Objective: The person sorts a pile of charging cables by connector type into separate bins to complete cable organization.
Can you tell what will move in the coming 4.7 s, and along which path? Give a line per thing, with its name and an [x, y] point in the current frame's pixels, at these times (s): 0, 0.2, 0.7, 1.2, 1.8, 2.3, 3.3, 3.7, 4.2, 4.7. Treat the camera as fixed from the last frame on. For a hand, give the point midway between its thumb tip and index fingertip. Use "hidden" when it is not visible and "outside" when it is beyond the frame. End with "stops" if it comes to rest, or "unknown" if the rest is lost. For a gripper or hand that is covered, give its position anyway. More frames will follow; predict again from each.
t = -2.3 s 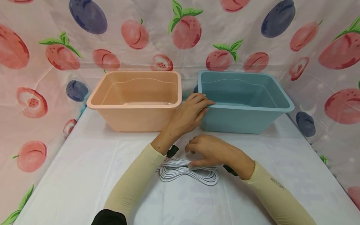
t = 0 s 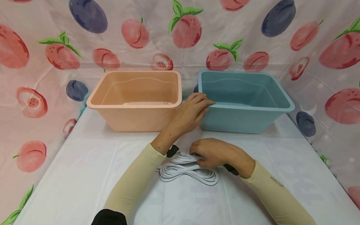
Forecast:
small white coiled charging cable: [195, 159] [198, 156] [204, 151] [210, 146] [218, 137] [226, 129] [238, 114] [241, 109] [243, 104] [245, 100]
right hand: [197, 159] [199, 156] [203, 151] [209, 146] [217, 137] [224, 130] [237, 115] [238, 110] [239, 104] [244, 100]

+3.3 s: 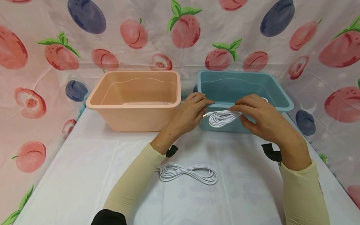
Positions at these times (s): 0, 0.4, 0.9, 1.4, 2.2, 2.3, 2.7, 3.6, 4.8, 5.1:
small white coiled charging cable: [237, 114] [239, 109] [241, 104] [244, 100] [246, 102] [245, 104] hidden hidden hidden hidden
right hand: [236, 115] [237, 110] [238, 104] [243, 100] [240, 103] [239, 104] [234, 108] [220, 117] [201, 135] [197, 142]

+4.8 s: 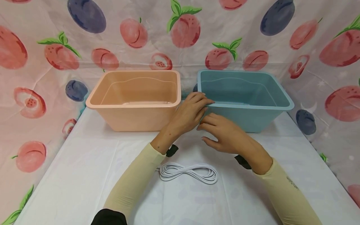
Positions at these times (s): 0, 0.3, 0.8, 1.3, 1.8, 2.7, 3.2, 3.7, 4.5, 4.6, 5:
large white coiled charging cable: [188, 171] [188, 171] [188, 171] [188, 171] [188, 171] [188, 172] [188, 172] [189, 169] [197, 161] [199, 159] [202, 154]
right hand: [201, 135] [197, 142] [192, 151] [187, 162] [186, 172] [186, 171] [188, 170] [189, 167] [199, 159] [200, 158] [203, 153]

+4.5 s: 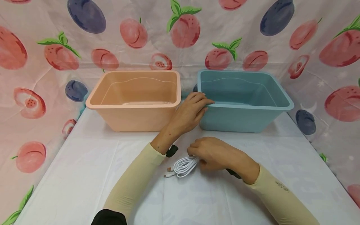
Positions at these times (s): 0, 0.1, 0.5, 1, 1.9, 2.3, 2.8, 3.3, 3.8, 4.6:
large white coiled charging cable: [197, 160] [199, 158] [202, 153] [206, 147] [211, 134] [215, 127] [222, 119] [232, 112] [238, 107] [246, 100]
right hand: [199, 158] [200, 157] [203, 152] [206, 148] [209, 133] [214, 126] [221, 119] [230, 112] [236, 106] [244, 98]

